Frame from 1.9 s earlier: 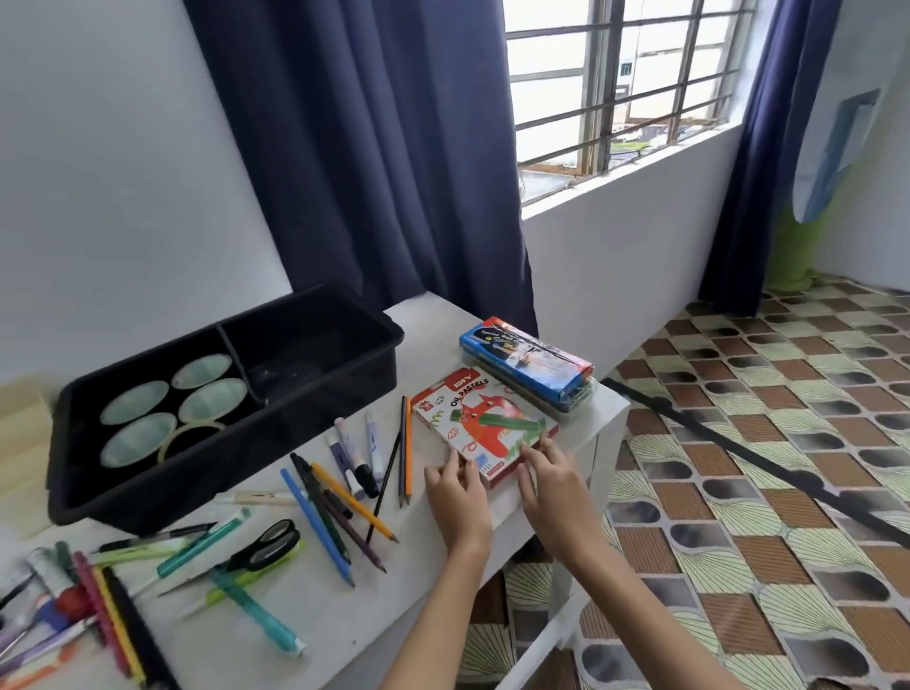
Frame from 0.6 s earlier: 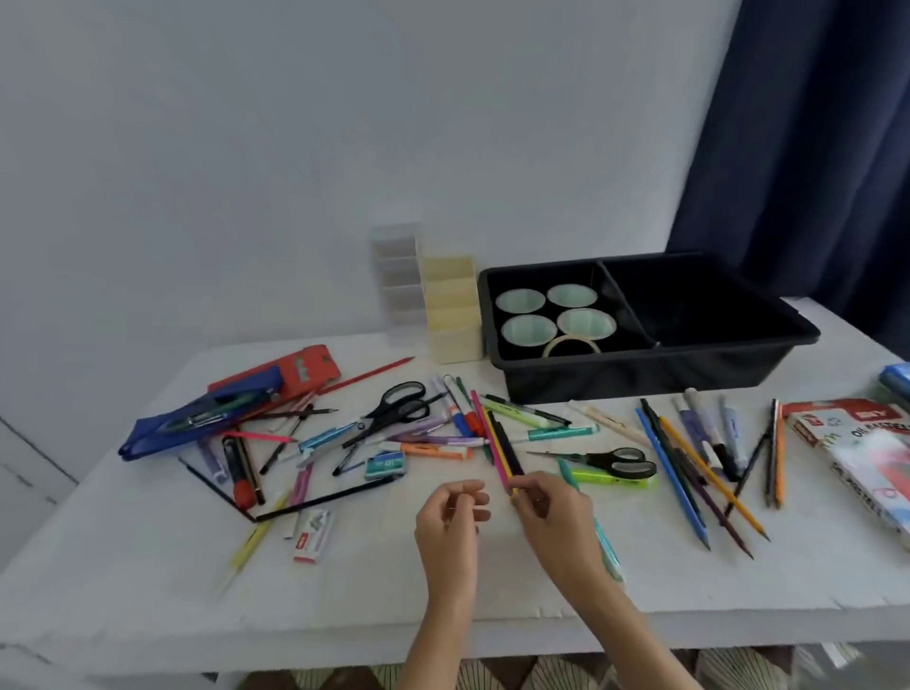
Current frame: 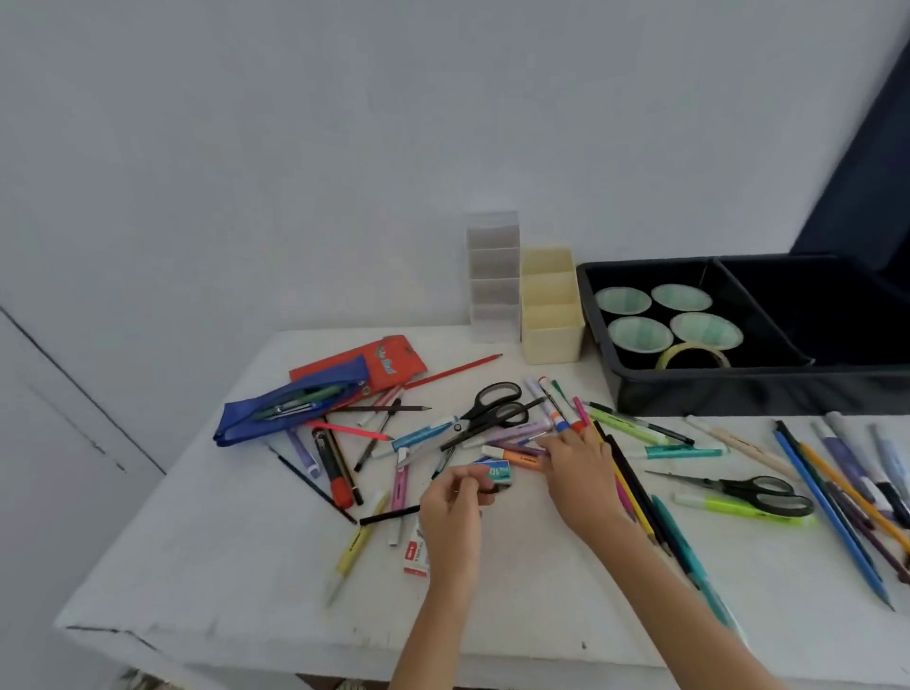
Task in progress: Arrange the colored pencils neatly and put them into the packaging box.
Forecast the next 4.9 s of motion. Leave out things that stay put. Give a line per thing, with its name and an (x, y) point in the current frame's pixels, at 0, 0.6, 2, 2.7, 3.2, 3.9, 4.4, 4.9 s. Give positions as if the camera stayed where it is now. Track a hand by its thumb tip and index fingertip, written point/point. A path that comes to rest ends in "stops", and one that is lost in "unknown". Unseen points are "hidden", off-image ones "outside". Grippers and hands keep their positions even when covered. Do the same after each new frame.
blue zippered pencil pouch: (291, 401) (291, 401) (299, 389) (273, 368) (338, 369) (452, 371) (647, 386) outside
left hand: (468, 483)/(489, 471) (364, 444)/(376, 430) (229, 393)/(232, 369) (307, 349)/(314, 348) (240, 339)/(246, 344) (401, 356)/(389, 334) (607, 371)/(599, 342) outside
right hand: (550, 451)/(540, 434) (418, 426)/(411, 411) (369, 389)/(345, 361) (323, 367)/(310, 347) (402, 350)/(397, 348) (496, 371)/(511, 358) (683, 417)/(706, 402) outside

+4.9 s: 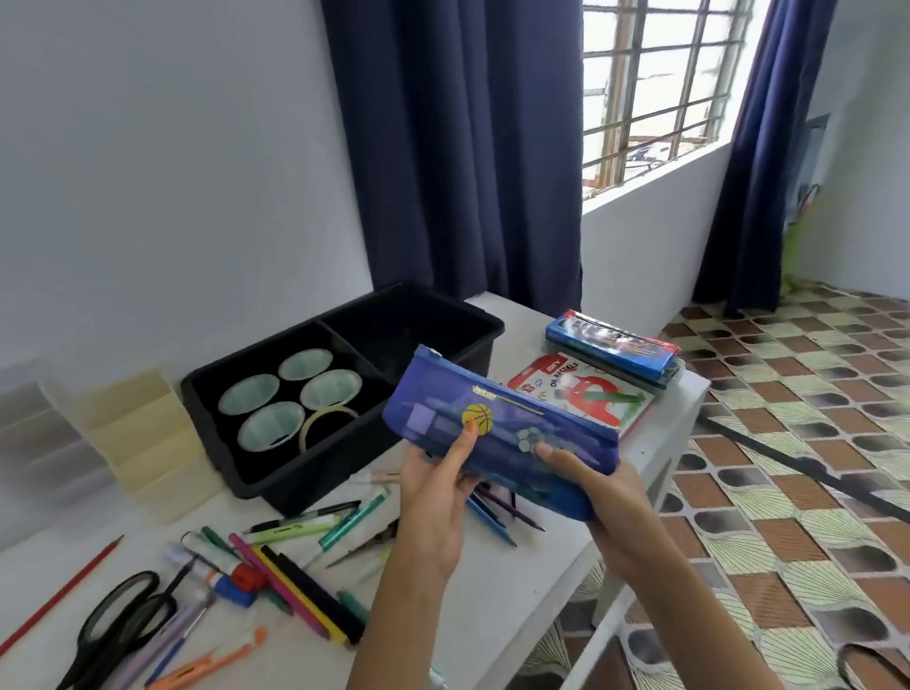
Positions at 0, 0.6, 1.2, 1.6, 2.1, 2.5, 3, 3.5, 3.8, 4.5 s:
blue zippered pencil pouch: (500, 431) (593, 371) (609, 341) (601, 338) (588, 327) stops
left hand: (477, 426)/(460, 398) (567, 358)/(564, 344) (592, 327)/(582, 317) (592, 326)/(569, 327) (560, 363)/(559, 353) (471, 451)/(473, 436) outside outside outside outside
right hand: (540, 453)/(549, 425) (645, 378)/(670, 362) (649, 332)/(668, 316) (646, 335)/(651, 325) (595, 354)/(590, 346) (493, 441)/(485, 438) (340, 659)/(318, 669) outside outside outside

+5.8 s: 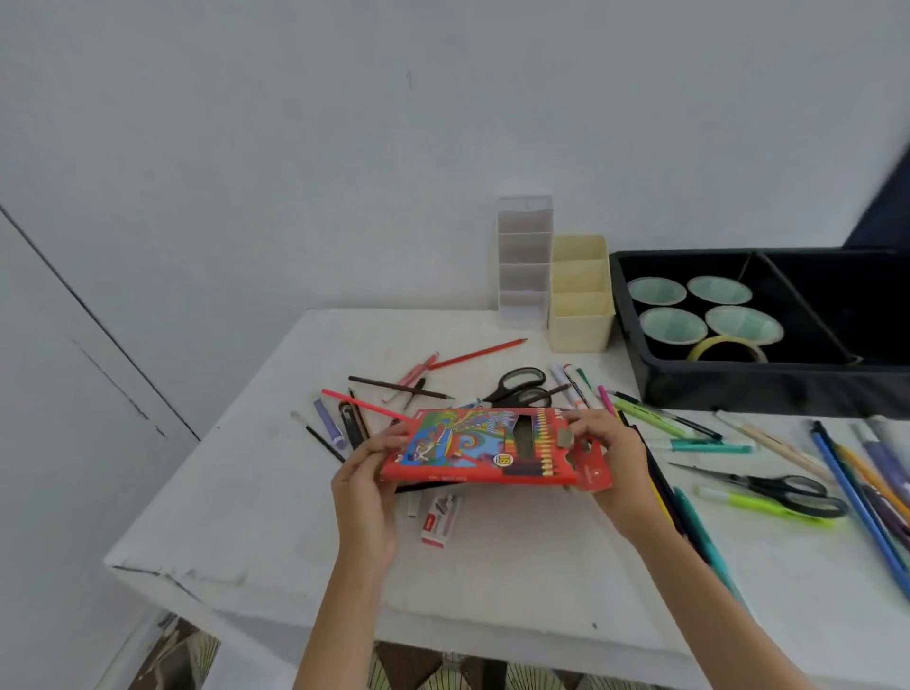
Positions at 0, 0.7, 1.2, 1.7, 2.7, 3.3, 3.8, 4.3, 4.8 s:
red colored pencil box: (495, 447) (576, 574) (560, 569) (554, 565) (540, 548) stops
magenta colored pencil: (609, 405) (609, 405) (609, 405) (609, 405) (653, 454) (623, 515) hidden hidden hidden
yellow colored pencil: (660, 505) (660, 505) (660, 505) (660, 505) (660, 505) (660, 505) (660, 505) (640, 460) (706, 544)
left hand: (393, 452)/(410, 439) (476, 553)/(480, 534) (541, 533)/(546, 485) (539, 536)/(542, 490) (523, 519)/(526, 477) (541, 509)/(523, 462) (539, 516)/(524, 466) (541, 517)/(523, 467) (551, 517)/(524, 464)
right hand: (572, 447)/(565, 443) (653, 543)/(643, 536) (626, 531)/(623, 533) (623, 509)/(617, 502) (712, 494)/(708, 486) (668, 515)/(659, 503) (608, 494)/(601, 487) (683, 509)/(677, 509) (824, 565)/(793, 546)

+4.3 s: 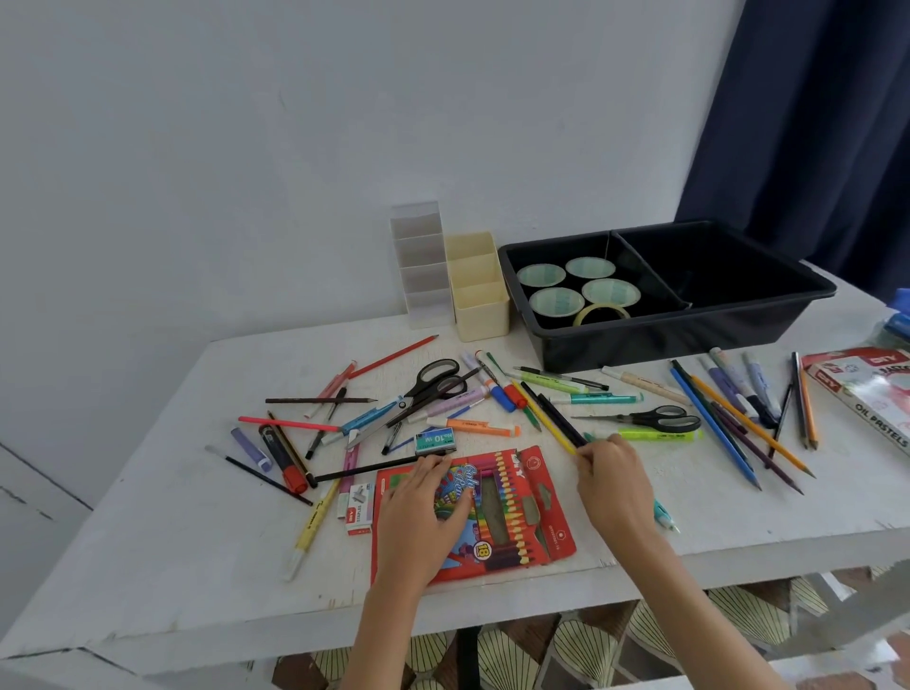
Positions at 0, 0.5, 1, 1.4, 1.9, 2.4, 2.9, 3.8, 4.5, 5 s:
yellow colored pencil: (547, 420) (609, 480) hidden hidden hidden hidden hidden hidden hidden hidden
dark purple colored pencil: (562, 423) (562, 423) (562, 423) (562, 423) (564, 434) (603, 451) (548, 494) hidden hidden hidden
dark green colored pencil: (542, 405) (542, 405) (542, 405) (542, 405) (542, 405) (542, 405) (542, 405) (596, 430) (603, 449) (561, 497)
left hand: (469, 486)/(448, 447) (477, 483)/(448, 444) (485, 490)/(448, 443) (486, 488)/(448, 441) stops
right hand: (585, 451)/(581, 454) (689, 467)/(666, 459) (526, 458)/(523, 447) (557, 455)/(550, 444) (584, 463)/(591, 455) (676, 468)/(662, 456) (557, 473)/(555, 462) (609, 480)/(603, 466) (656, 461)/(641, 446) (545, 478)/(535, 468)

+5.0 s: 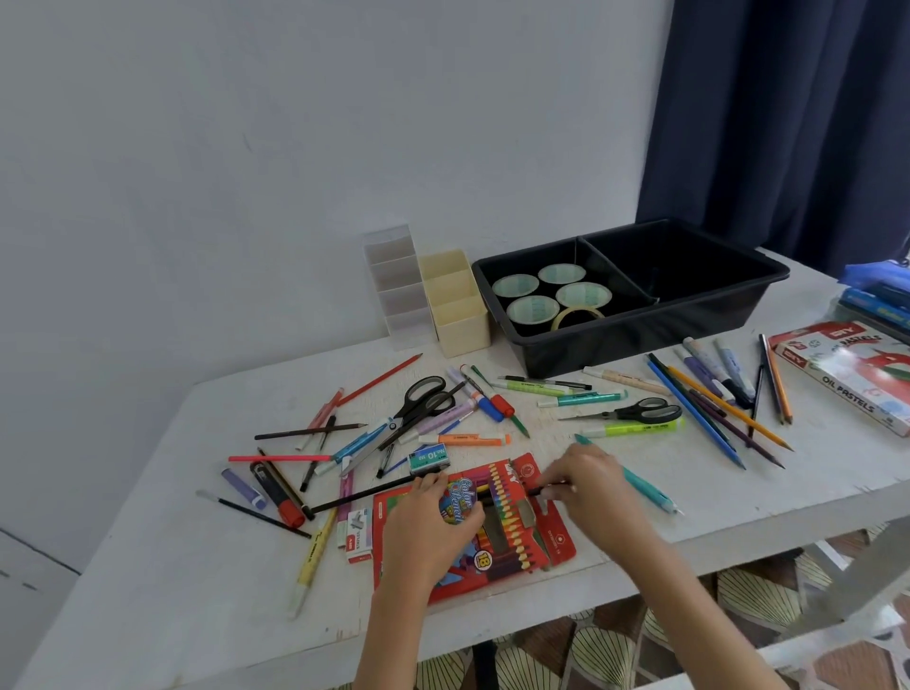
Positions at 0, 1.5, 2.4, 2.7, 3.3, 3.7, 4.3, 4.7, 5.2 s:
green colored pencil: (500, 403) (575, 412) (530, 496) hidden hidden hidden hidden hidden hidden
black colored pencil: (374, 491) (374, 491) (374, 491) (374, 491) (374, 491) (374, 491) (374, 491) (365, 505) (537, 474)
left hand: (484, 494)/(445, 458) (484, 493)/(445, 458) (482, 500)/(443, 464) (484, 499)/(443, 463) (483, 495)/(439, 455) (480, 494)/(440, 455) (371, 496)/(370, 475) (333, 532)/(333, 511) (465, 521)/(459, 501)
right hand: (539, 482)/(529, 474) (645, 401)/(645, 388) (524, 496)/(524, 491) (521, 488)/(517, 489) (474, 410)/(464, 408) (421, 430)/(413, 432) (390, 448)/(380, 451) (378, 490)/(374, 489) (564, 477)/(548, 470)

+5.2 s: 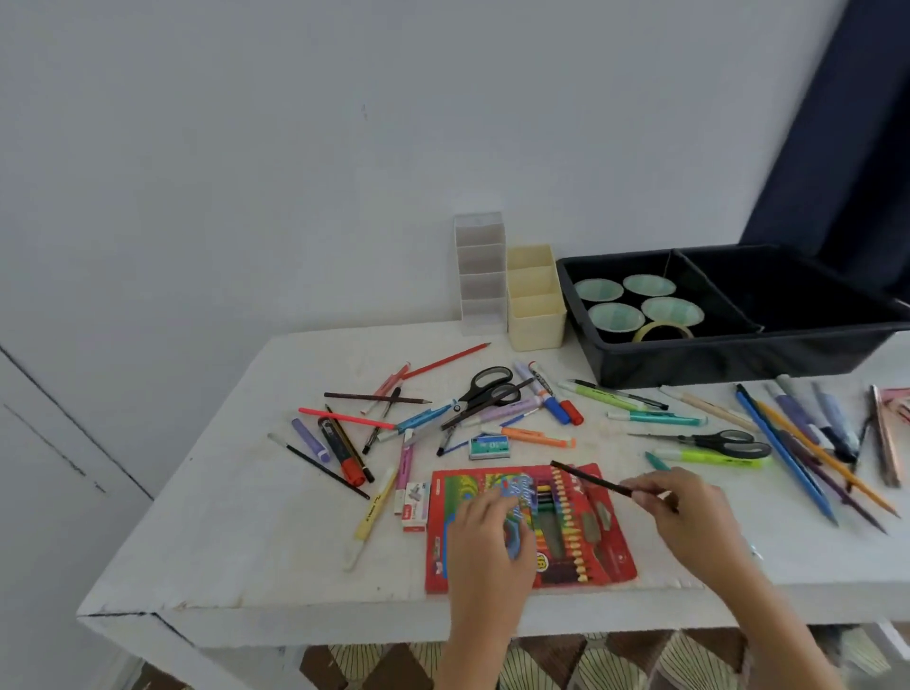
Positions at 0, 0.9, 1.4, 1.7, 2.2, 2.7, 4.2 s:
red colored pencil box: (529, 526) (517, 526) (515, 526) (517, 524) (507, 528) (531, 532) (531, 532)
black colored pencil: (604, 484) (597, 505) (589, 507) hidden hidden hidden hidden
neon pink-red colored pencil: (348, 418) (348, 418) (348, 418) (348, 418) (348, 418) (348, 418) (484, 382)
dark brown colored pencil: (377, 397) (377, 397) (377, 397) (377, 397) (377, 397) (377, 397) (402, 390)
left hand: (530, 515)/(522, 494) (572, 541)/(550, 506) (567, 556)/(525, 495) (566, 554)/(525, 493) (549, 525)/(528, 487) (358, 475)/(368, 458) (401, 417)/(407, 389)
right hand: (635, 493)/(618, 482) (577, 507)/(580, 484) (584, 509)/(582, 488) (596, 508)/(590, 492) (585, 492)/(572, 471) (414, 473)/(391, 476) (515, 410)/(508, 404)

